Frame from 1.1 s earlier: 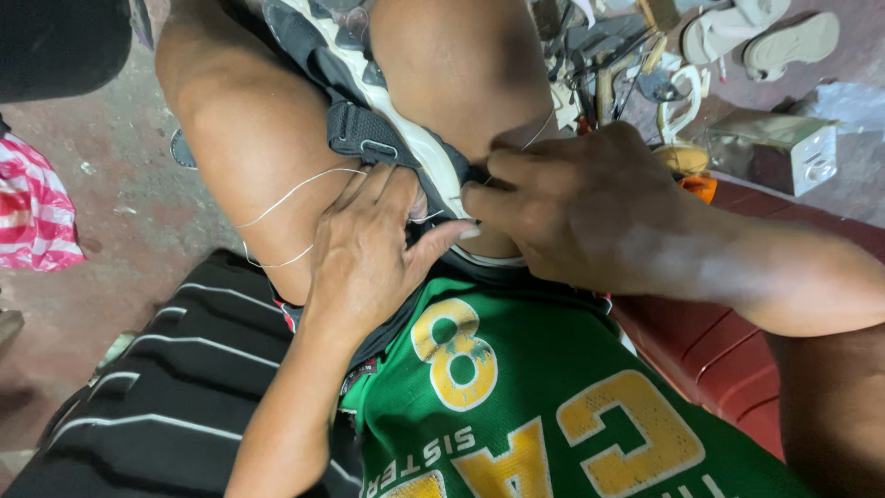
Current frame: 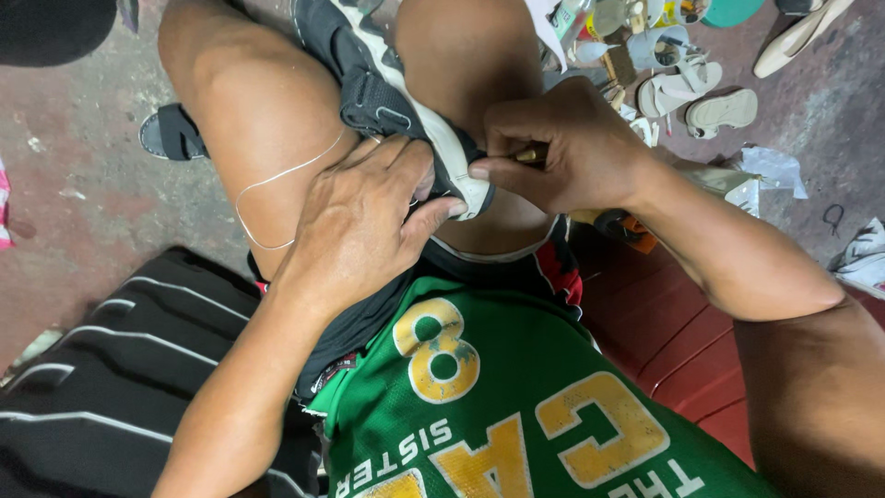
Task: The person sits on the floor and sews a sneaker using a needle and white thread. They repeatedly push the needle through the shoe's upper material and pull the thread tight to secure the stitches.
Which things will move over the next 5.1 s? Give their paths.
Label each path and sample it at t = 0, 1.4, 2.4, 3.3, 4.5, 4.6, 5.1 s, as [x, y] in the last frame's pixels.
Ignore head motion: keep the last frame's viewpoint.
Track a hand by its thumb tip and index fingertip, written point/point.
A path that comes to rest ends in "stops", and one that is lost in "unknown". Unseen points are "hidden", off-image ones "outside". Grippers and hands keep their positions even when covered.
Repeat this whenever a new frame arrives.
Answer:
brass-collared stitching awl: [526, 155] hidden [510, 178] hidden [505, 188] [514, 199] [474, 210]
white thread: [243, 194] [212, 190] [277, 187] [284, 177] [289, 172] [298, 162] [298, 165]
left hand: [456, 207]/[423, 178] [395, 167]/[414, 164] [412, 208]/[411, 176] [422, 203]/[411, 194] [417, 205]/[412, 196] [416, 212]/[403, 180] [479, 228]/[410, 103]
right hand: [475, 174]/[522, 164] [513, 134]/[533, 130] [467, 187]/[499, 171] [470, 198]/[497, 172] [479, 244]/[474, 172] [482, 235]/[479, 193] [444, 225]/[470, 206]

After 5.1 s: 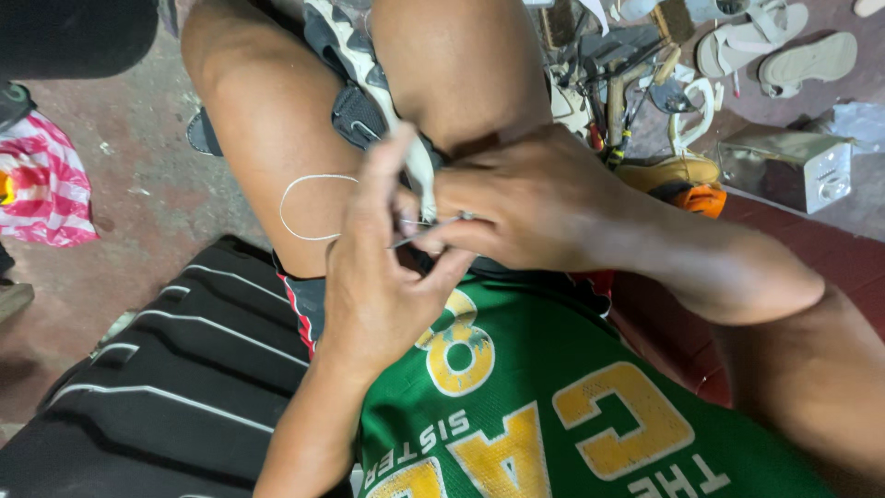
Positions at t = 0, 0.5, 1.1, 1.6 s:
black sandal with white sole: [376, 118] [379, 136] [387, 135] [399, 127]
brass-collared stitching awl: [467, 217] [474, 212] [483, 205] [480, 191]
white thread: [289, 187] [290, 197] [298, 192] [339, 225]
left hand: [475, 234]/[389, 122] [473, 253]/[361, 123] [401, 227]/[382, 184] [269, 244]/[268, 272]
right hand: [438, 233]/[464, 213] [664, 33]/[659, 40] [459, 243]/[448, 181] [437, 222]/[436, 173]

